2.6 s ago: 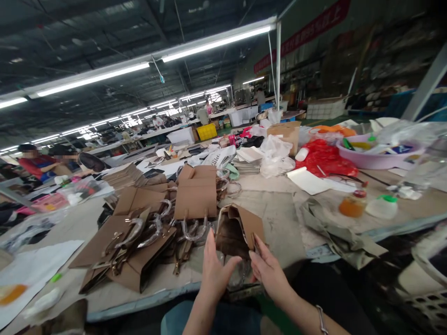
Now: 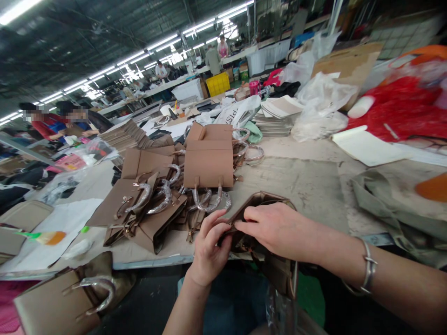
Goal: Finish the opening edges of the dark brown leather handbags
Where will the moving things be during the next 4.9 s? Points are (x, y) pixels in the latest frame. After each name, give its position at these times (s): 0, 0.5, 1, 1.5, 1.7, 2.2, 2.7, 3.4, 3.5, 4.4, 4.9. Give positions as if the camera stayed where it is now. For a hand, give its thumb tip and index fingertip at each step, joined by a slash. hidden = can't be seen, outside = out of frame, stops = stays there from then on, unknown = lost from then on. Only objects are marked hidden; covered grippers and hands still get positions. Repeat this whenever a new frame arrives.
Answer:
dark brown leather handbag: (262, 247) (266, 248) (266, 245) (257, 240) (260, 236) (258, 236) (263, 235) (267, 234) (265, 233) (255, 225) (260, 223)
left hand: (226, 234)/(230, 228) (229, 235)/(238, 229) (233, 231)/(235, 229) (232, 225)/(218, 206) (231, 224)/(218, 205) (231, 225)/(223, 208) (239, 226)/(241, 206) (247, 208)/(242, 222) (248, 209)/(245, 212) (255, 196)/(252, 186) (255, 187)/(246, 196)
right hand: (253, 233)/(240, 229) (254, 236)/(253, 235) (249, 221)/(255, 224) (246, 212)/(252, 214) (254, 208)/(261, 212) (259, 198)/(264, 205) (259, 197)/(264, 202) (268, 192)/(269, 198) (265, 191)/(267, 197) (286, 226)/(290, 198) (285, 268)/(296, 220)

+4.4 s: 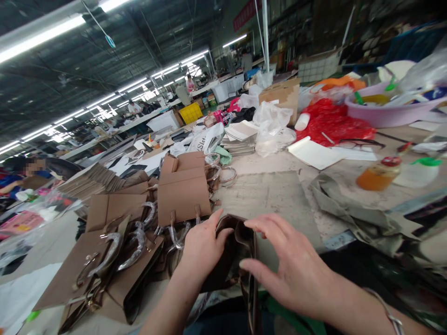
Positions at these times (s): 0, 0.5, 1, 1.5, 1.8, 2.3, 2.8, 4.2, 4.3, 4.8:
dark brown leather handbag: (230, 259) (232, 257) (237, 265) (235, 262) (233, 257) (230, 260) (230, 260) (234, 259) (233, 258) (230, 263)
left hand: (226, 226)/(223, 214) (223, 217)/(219, 226) (210, 241)/(212, 217) (215, 226)/(215, 232) (214, 223)/(214, 230) (213, 223)/(213, 229) (213, 224)/(212, 228) (213, 223)/(212, 228) (213, 224)/(213, 229) (218, 246)/(218, 249)
right hand: (249, 259)/(248, 228) (265, 303)/(258, 249) (259, 234)/(250, 209) (248, 227)/(243, 225) (247, 227)/(242, 221) (234, 224)/(241, 230) (223, 224)/(234, 227) (241, 233)/(246, 236) (243, 232)/(239, 224) (253, 235)/(240, 236)

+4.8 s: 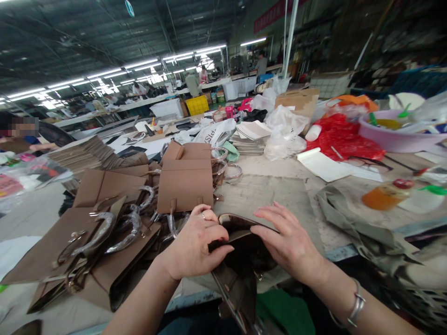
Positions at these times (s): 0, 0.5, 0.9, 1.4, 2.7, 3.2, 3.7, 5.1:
left hand: (229, 241)/(228, 244) (235, 222)/(232, 218) (235, 215)/(234, 217) (234, 226)/(232, 235) (238, 240)/(232, 245) (235, 237)/(234, 241) (232, 236)/(235, 244) (228, 221)/(230, 226)
right hand: (268, 234)/(253, 234) (268, 236)/(255, 238) (268, 235)/(256, 238) (265, 227)/(250, 223) (260, 226)/(242, 222) (258, 228)/(239, 222) (258, 226)/(248, 210) (260, 228)/(254, 233)

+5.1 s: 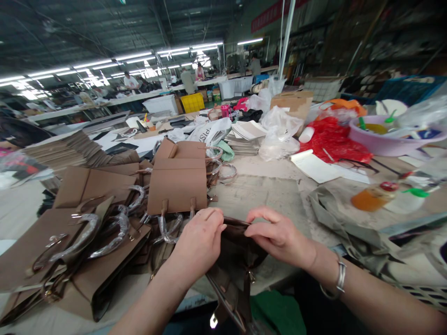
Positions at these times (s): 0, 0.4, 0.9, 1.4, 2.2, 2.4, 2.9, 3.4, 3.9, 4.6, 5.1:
dark brown leather handbag: (236, 265) (235, 262) (236, 261) (240, 260) (249, 262) (249, 261) (252, 260) (249, 258) (250, 262) stops
left hand: (221, 225)/(223, 230) (218, 220)/(220, 225) (219, 218)/(219, 224) (223, 229)/(223, 211) (221, 222)/(217, 227) (223, 220)/(218, 226) (224, 223)/(222, 212) (222, 224)/(221, 228) (220, 224)/(219, 233) (226, 229)/(228, 223) (223, 225)/(220, 224)
right hand: (254, 232)/(247, 238) (245, 228)/(241, 221) (242, 230)/(247, 234) (240, 222)/(249, 229) (234, 225)/(246, 231) (237, 221)/(247, 229) (236, 220)/(237, 222) (237, 215)/(236, 218) (233, 220)/(235, 220) (237, 222)/(237, 220) (237, 218)/(234, 222)

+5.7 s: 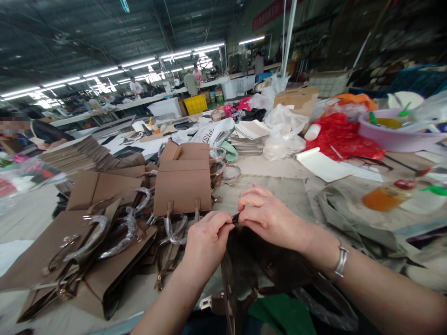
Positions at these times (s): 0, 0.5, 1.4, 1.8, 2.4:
left hand: (228, 225)/(230, 225) (230, 226)/(230, 216) (234, 219)/(235, 219) (230, 216)/(232, 219) (220, 220)/(222, 225)
right hand: (244, 220)/(244, 226) (243, 218)/(241, 223) (247, 217)/(232, 198) (245, 211)/(228, 192) (241, 220)/(231, 208)

